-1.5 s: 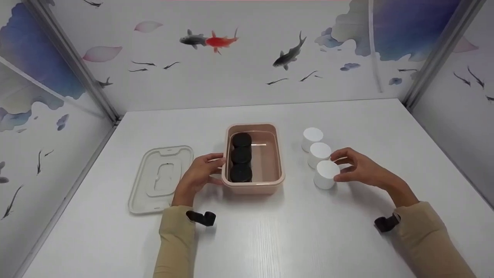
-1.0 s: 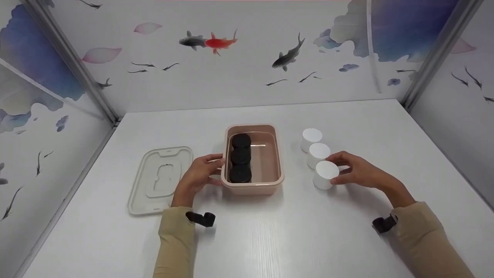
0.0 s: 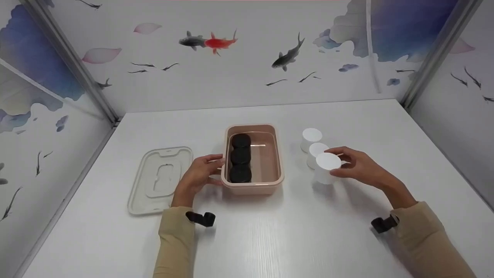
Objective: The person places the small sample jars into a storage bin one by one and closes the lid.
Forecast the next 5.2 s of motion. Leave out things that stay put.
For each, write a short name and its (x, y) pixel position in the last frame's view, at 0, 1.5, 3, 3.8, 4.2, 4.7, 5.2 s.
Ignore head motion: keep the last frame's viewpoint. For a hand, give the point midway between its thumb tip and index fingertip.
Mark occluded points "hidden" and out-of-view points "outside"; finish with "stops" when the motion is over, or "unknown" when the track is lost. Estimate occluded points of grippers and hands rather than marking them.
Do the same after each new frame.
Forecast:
small white jar: (326, 168) (294, 145) (264, 132) (260, 137) (260, 139) (258, 143) (262, 144)
right hand: (330, 164) (297, 140) (265, 128) (261, 134) (261, 138) (258, 143) (262, 138)

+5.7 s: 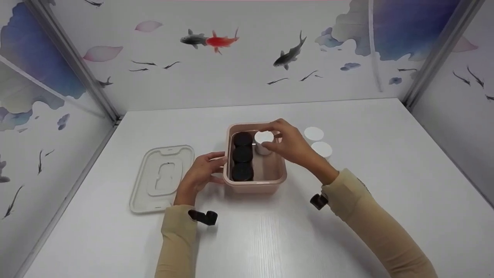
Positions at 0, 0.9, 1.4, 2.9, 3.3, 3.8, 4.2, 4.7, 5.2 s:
small white jar: (321, 151) (321, 151) (321, 151) (320, 151) (318, 143) (310, 136) (296, 143) (282, 148) (271, 149)
right hand: (264, 139) (308, 134) (323, 138) (322, 148) (321, 138) (312, 132) (299, 138) (285, 144) (273, 146)

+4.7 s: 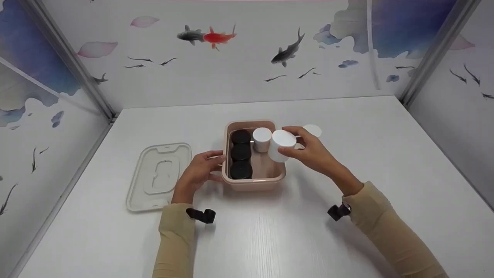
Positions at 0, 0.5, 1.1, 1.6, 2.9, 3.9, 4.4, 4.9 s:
small white jar: (281, 145) (270, 147) (262, 150) (264, 148) (264, 155) stops
small white jar: (313, 130) (313, 130) (313, 130) (313, 130) (313, 130) (306, 134) (285, 130) (267, 155)
right hand: (283, 141) (271, 144) (261, 148) (265, 146) (266, 143) (306, 130) (285, 128) (267, 153)

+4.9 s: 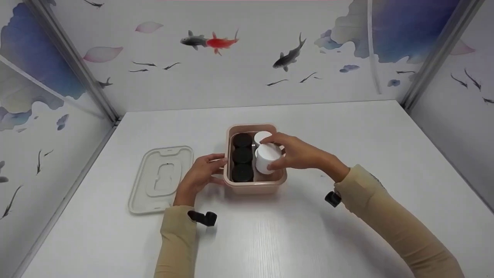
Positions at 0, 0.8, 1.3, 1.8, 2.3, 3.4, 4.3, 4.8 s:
small white jar: (268, 158) (265, 170) (267, 172) (267, 172) (267, 172) hidden hidden hidden
off-white plastic bin lid: (162, 178) (162, 178) (162, 178) (164, 179) (178, 178) (215, 163) (257, 149) (256, 152)
left hand: (232, 158) (231, 158) (170, 167) (141, 190) (158, 175) (191, 159) (233, 144) (233, 147)
right hand: (268, 157) (265, 173) (248, 161) (205, 200) (196, 186) (247, 160) (287, 154) (285, 156)

